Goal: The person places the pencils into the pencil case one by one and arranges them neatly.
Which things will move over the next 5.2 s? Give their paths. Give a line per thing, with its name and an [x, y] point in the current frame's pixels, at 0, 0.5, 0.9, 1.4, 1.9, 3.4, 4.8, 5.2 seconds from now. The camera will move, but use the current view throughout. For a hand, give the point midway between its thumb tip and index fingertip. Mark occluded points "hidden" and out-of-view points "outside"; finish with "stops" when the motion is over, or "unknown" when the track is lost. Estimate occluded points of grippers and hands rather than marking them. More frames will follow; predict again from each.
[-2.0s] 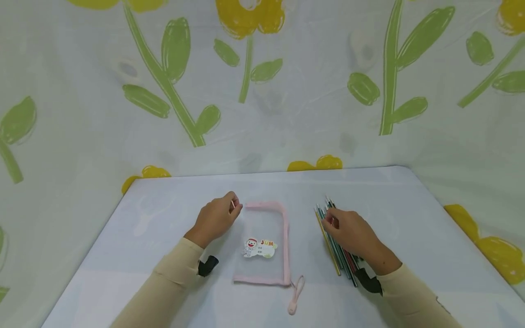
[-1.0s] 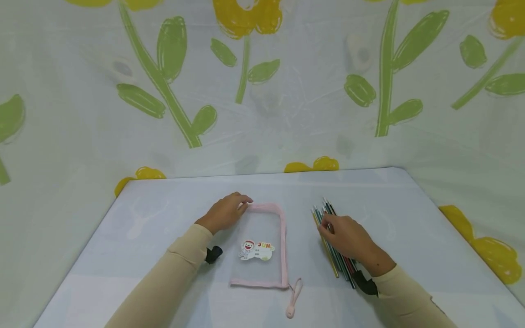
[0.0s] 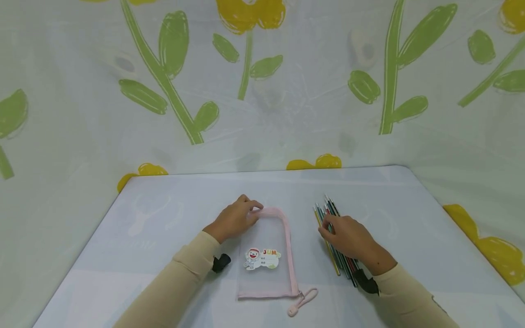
yellow pencil: [326, 242] [326, 242] [326, 242] [326, 242] [326, 242] [317, 233] [299, 217] [296, 221]
left hand: [259, 214] [277, 218] [289, 225] [289, 227] [281, 225] [271, 244] [267, 233] [261, 224]
right hand: [320, 233] [320, 234] [320, 233] [321, 235] [322, 239] [317, 236] [300, 205] [298, 204]

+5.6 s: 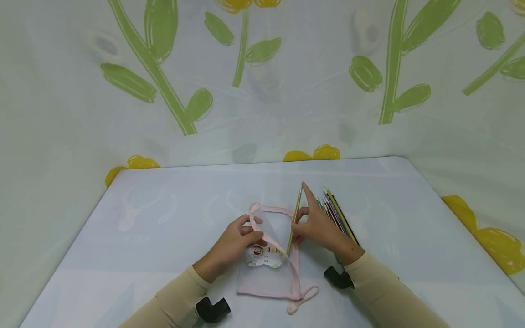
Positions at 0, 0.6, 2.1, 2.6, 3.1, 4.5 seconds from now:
clear pencil case with pink trim: [270, 253] [276, 251] [278, 258] stops
yellow pencil: [294, 221] [290, 238] [281, 255] stops
left hand: [260, 228] [260, 228] [266, 231] [264, 234] [266, 239] [264, 241]
right hand: [296, 204] [289, 214] [282, 228] [281, 225] [292, 213] [332, 197]

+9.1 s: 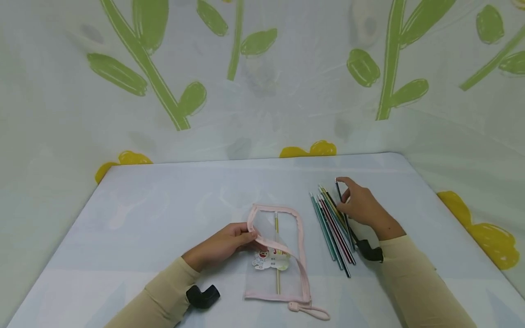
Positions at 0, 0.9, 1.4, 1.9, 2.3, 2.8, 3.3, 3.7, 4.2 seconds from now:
dark navy pencil: [345, 216] [322, 211] [303, 215] [296, 221] [292, 227] [291, 237] [289, 244] stops
right hand: [337, 191] [320, 184] [304, 186] [294, 195] [291, 199] [287, 208] [282, 213] [280, 216] [280, 218]

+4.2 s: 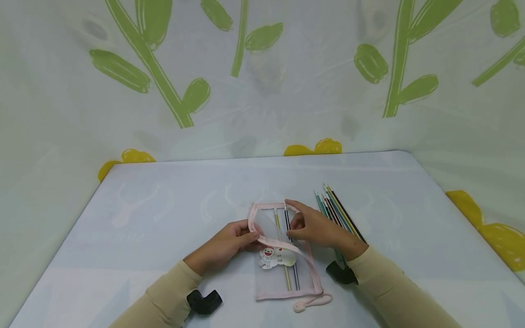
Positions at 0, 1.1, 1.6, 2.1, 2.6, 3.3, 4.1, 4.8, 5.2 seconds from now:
right hand: [284, 218] [282, 221] [282, 225] [281, 223] [289, 215] [303, 204] [315, 199] stops

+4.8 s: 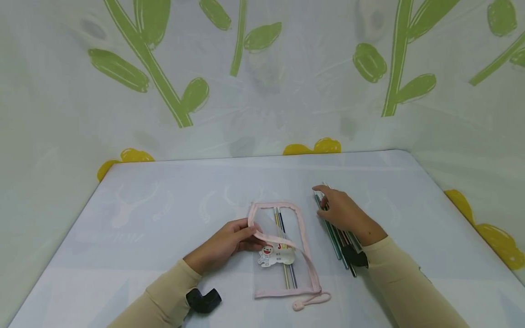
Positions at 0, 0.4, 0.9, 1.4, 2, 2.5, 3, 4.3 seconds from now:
teal pencil: [327, 228] [327, 228] [324, 227] [323, 227] [322, 227] [321, 224] [318, 215] [311, 211]
right hand: [314, 201] [313, 201] [312, 202] [311, 202] [313, 202] [311, 199] [311, 191] [308, 188]

